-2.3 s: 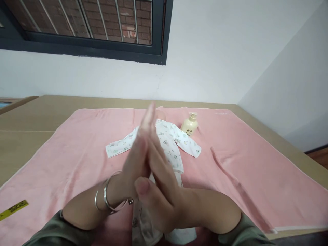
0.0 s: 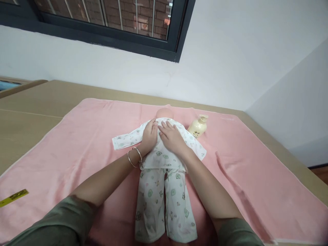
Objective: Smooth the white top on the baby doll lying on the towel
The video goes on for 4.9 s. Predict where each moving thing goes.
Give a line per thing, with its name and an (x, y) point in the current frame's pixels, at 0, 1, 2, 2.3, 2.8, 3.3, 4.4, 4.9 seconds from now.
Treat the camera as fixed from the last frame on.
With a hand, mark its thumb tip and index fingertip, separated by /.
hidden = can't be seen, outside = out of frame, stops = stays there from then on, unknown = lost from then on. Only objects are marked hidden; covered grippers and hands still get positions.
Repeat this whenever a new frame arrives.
left hand: (156, 122)/(158, 119) (157, 125)/(160, 122) (163, 133)/(162, 128) (161, 127)/(162, 126) (162, 129)/(161, 128) (163, 130)/(160, 123) (162, 130)/(161, 124) (162, 131)/(162, 129)
right hand: (160, 132)/(157, 125) (158, 136)/(155, 127) (169, 128)/(170, 122) (166, 135)/(164, 133) (168, 129)/(169, 125) (170, 128)/(169, 127) (167, 130)/(169, 125) (167, 131)/(168, 128)

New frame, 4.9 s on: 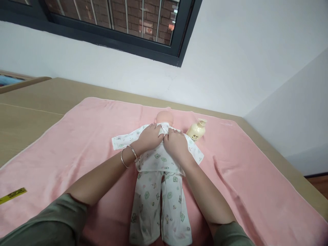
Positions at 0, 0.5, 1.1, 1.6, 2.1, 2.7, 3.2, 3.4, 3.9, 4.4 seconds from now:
right hand: (167, 133)/(168, 130) (167, 131)/(170, 127) (167, 130)/(171, 125) (164, 132)/(165, 131) (166, 129)/(169, 125) (166, 131)/(169, 125) (164, 131)/(165, 123) (163, 130)/(164, 123) (163, 132)/(162, 124) (188, 122)/(191, 112)

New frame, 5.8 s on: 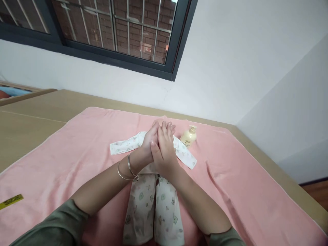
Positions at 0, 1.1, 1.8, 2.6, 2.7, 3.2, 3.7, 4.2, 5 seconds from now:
baby doll's white printed top: (150, 166) (150, 166) (155, 155) (157, 154) (157, 154) (156, 154) (159, 155) (157, 155) (154, 155)
left hand: (157, 121)/(172, 120) (163, 132)/(177, 127) (155, 125)/(158, 127) (151, 129)/(155, 131) (150, 129)/(155, 131) (151, 130)/(156, 130) (155, 137)/(153, 129) (156, 135)/(155, 135) (156, 135)/(155, 136)
right hand: (151, 139)/(157, 121) (151, 156)/(171, 124) (155, 139)/(149, 132) (161, 135)/(160, 130) (162, 136)/(163, 131) (162, 139)/(160, 131) (164, 137)/(165, 129) (160, 137)/(164, 133) (159, 140)/(162, 137)

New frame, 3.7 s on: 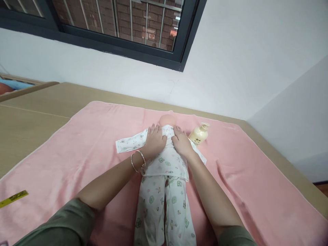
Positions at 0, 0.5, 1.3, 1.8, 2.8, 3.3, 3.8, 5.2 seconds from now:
left hand: (163, 135)/(161, 126) (164, 133)/(163, 133) (164, 133)/(163, 134) (165, 136)/(164, 139) (165, 134)/(162, 132) (167, 136)/(165, 135) (167, 137)/(163, 137) (166, 132)/(162, 134)
right hand: (173, 135)/(173, 126) (169, 135)/(173, 130) (168, 139)/(171, 134) (167, 134)/(171, 131) (168, 136)/(171, 137) (170, 133)/(171, 132) stops

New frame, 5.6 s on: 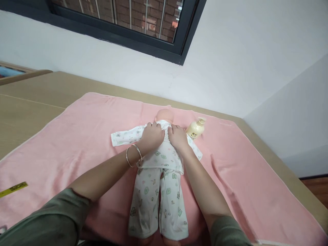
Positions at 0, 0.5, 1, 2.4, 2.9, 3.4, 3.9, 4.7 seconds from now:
left hand: (164, 130)/(160, 131) (163, 127)/(158, 125) (163, 127)/(158, 127) (162, 128)/(159, 128) (164, 132)/(160, 126) (163, 130)/(159, 125) (156, 125)/(156, 126) (159, 124)/(159, 125)

